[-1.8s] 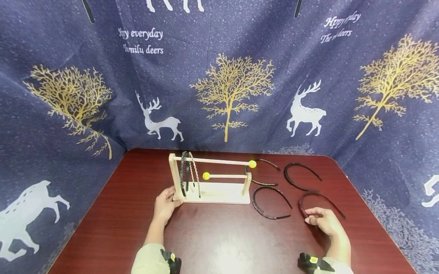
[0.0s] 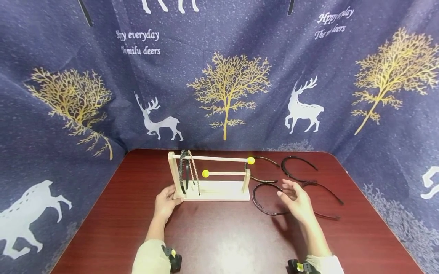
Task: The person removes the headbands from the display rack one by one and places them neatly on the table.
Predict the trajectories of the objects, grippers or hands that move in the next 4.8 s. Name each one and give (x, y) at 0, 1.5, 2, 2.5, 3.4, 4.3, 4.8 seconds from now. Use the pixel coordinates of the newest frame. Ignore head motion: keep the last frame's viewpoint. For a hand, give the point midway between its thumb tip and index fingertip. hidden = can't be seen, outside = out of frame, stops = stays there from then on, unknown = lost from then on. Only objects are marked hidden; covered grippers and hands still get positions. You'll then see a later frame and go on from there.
beige braided headband: (193, 170) (193, 170) (193, 170) (194, 170) (203, 158) (252, 153) (260, 156)
right hand: (281, 188) (217, 184) (202, 182) (196, 183) (209, 176) (247, 172) (258, 180)

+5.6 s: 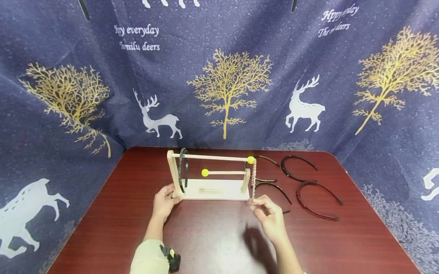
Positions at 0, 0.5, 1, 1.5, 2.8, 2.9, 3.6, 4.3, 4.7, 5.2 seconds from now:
beige braided headband: (254, 179) (237, 192) (217, 203) (205, 214) (193, 220) stops
dark green toothed headband: (182, 168) (182, 168) (182, 168) (182, 168) (182, 168) (182, 168) (182, 168) (182, 168) (185, 169) (191, 159)
right hand: (251, 208) (235, 218) (216, 228) (203, 240) (193, 242) (192, 242) (192, 203) (183, 186) (185, 184) (193, 177)

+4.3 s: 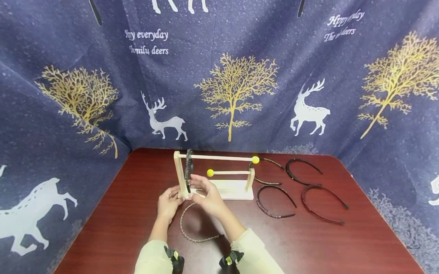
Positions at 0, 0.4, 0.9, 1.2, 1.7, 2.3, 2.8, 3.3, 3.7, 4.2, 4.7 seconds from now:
dark green toothed headband: (189, 169) (191, 170) (197, 161) (210, 156) (231, 153) (252, 152) (266, 158) (270, 171) (268, 184) (251, 201) (245, 218)
right hand: (189, 186) (192, 185) (199, 178) (211, 175) (230, 171) (247, 171) (261, 177) (268, 193) (268, 207) (257, 223) (252, 239)

